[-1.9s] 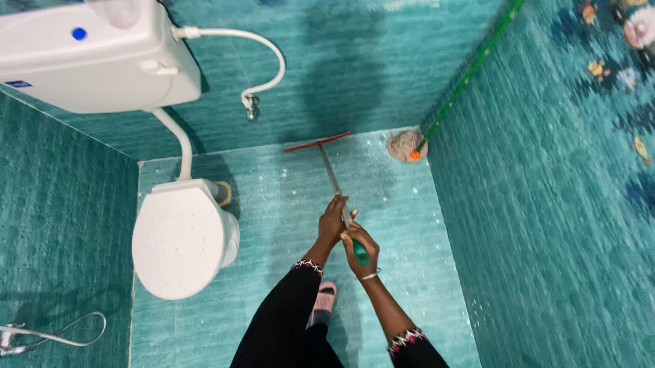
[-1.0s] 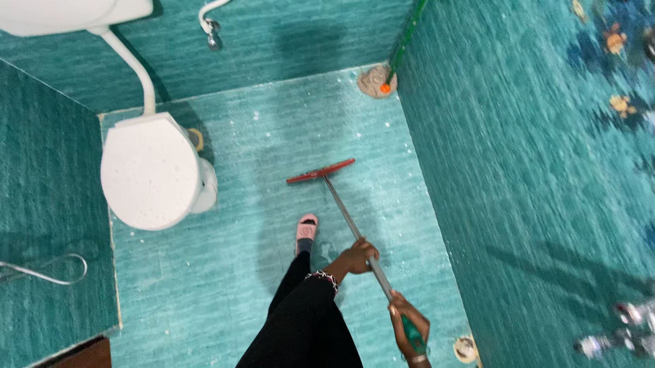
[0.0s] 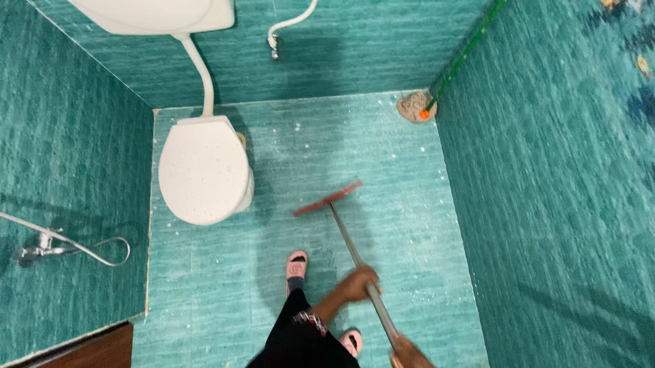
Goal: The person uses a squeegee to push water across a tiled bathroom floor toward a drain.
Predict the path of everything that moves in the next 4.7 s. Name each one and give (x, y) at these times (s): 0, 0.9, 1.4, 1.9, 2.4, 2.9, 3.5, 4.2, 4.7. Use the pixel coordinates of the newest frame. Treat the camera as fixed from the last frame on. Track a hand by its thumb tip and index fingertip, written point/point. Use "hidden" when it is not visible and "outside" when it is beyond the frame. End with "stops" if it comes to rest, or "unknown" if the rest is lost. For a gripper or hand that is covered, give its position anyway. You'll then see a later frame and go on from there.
red squeegee with gray pole and green grip: (352, 250) (292, 176) (334, 285) (400, 364) (295, 346) (142, 312) (253, 315) outside outside
left hand: (384, 293)/(375, 283) (321, 217)/(320, 210) (370, 324)/(367, 306) outside (333, 359)/(331, 349) (201, 297)/(182, 288) (306, 322)/(301, 300) outside outside
right hand: (384, 328)/(387, 324) (315, 230)/(317, 230) outside outside outside (183, 340)/(187, 338) outside outside outside

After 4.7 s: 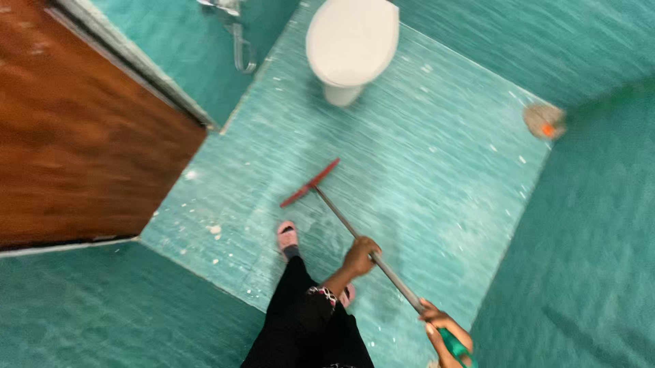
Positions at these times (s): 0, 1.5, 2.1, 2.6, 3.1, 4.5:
red squeegee with gray pole and green grip: (352, 231) (378, 264) (368, 274) (192, 213) (157, 201) (334, 292)
left hand: (378, 259)/(380, 253) (419, 303)/(424, 277) (405, 292)/(398, 290) (242, 209)/(220, 204) (216, 214)/(200, 200) (381, 287)/(369, 286)
right hand: (429, 324)/(428, 328) (464, 341)/(465, 342) (454, 333)/(454, 331) (228, 243)/(233, 240) (179, 231)/(185, 232) (413, 345)/(414, 346)

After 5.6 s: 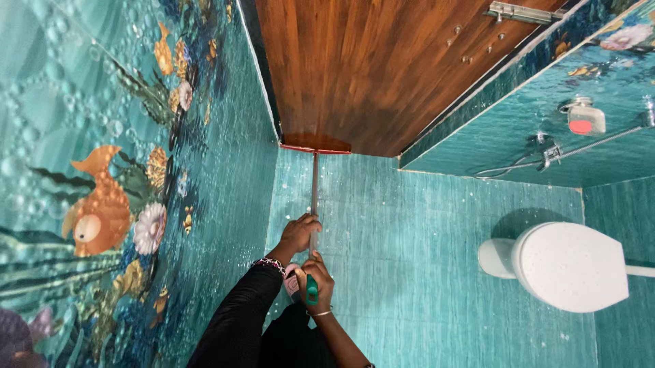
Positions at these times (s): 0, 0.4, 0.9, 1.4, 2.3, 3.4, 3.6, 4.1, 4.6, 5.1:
red squeegee with gray pole and green grip: (314, 198) (323, 247) (333, 350) outside (354, 207) outside outside (341, 361) (301, 340) (306, 295)
left hand: (311, 238)/(318, 230) (324, 289)/(330, 276) (337, 358)/(340, 349) outside (366, 238)/(361, 228) outside outside (366, 362)/(369, 352) (337, 327)/(333, 321) (331, 259)/(325, 250)
right hand: (297, 267)/(302, 274) (320, 334)/(329, 340) outside outside (366, 267)/(369, 270) outside outside outside outside (332, 269)/(331, 266)

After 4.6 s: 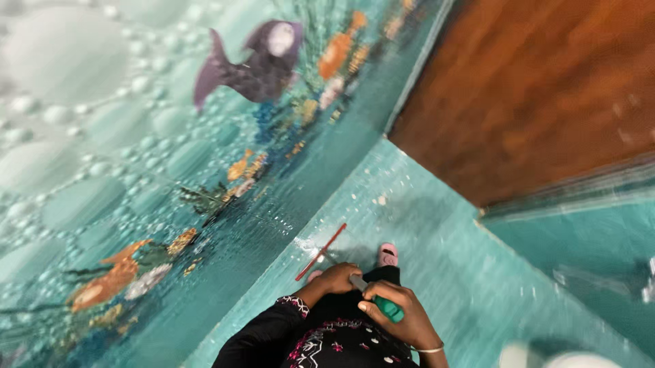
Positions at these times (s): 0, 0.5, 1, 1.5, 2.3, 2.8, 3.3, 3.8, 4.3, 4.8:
red squeegee with gray pole and green grip: (339, 264) (361, 239) (393, 282) (423, 281) (435, 223) (407, 290) (352, 367) outside (403, 264) (402, 223)
left hand: (358, 288)/(358, 282) (388, 235)/(387, 225) (408, 256)/(399, 247) (434, 251)/(421, 249) (462, 179)/(447, 181) (429, 255)/(407, 257) (394, 323)/(367, 341) (396, 315)/(367, 340) (426, 222)/(412, 222) (424, 189)/(409, 189)
right hand: (361, 307)/(369, 299) (409, 218)/(409, 216) (449, 278)/(447, 275) (491, 269)/(488, 266) (510, 158)/(515, 157) (474, 254)/(474, 252) (390, 357)/(388, 353) (395, 355)/(394, 352) (474, 208)/(478, 210) (461, 177)/(463, 176)

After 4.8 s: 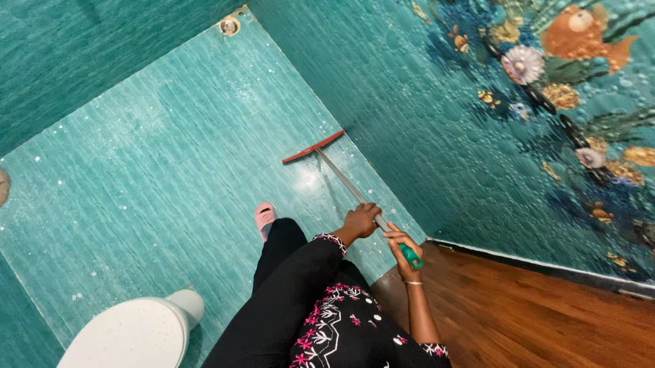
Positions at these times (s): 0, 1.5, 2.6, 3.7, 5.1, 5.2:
red squeegee with gray pole and green grip: (350, 187) (248, 29) (242, 22) (339, 143) (248, 39) (251, 44)
left hand: (377, 226)/(380, 212) (282, 80)/(274, 60) (273, 63)/(269, 46) (376, 187)/(373, 174) (282, 88)/(278, 69) (285, 91)/(282, 73)
right hand: (390, 242)/(390, 245) (264, 57)/(267, 59) (263, 49)/(265, 50) (393, 192)/(391, 194) (273, 68)/(274, 69) (278, 72)/(278, 73)

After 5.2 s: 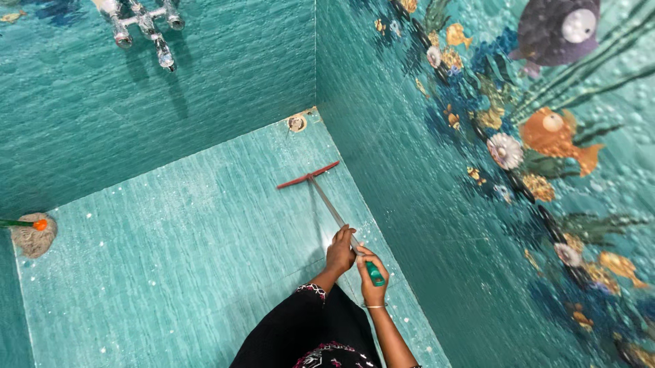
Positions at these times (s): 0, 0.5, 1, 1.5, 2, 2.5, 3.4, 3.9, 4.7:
red squeegee with gray pole and green grip: (332, 209) (346, 325) outside (301, 348) (262, 258) (247, 218) outside outside (190, 224)
left hand: (353, 250)/(353, 231) (386, 365)/(378, 341) outside outside/(323, 353) (272, 306)/(277, 274) (259, 270)/(261, 233) outside outside (204, 266)/(217, 250)
right hand: (358, 259)/(358, 259) outside outside outside (252, 315)/(257, 315) (256, 250)/(259, 252) outside outside (150, 277)/(154, 278)

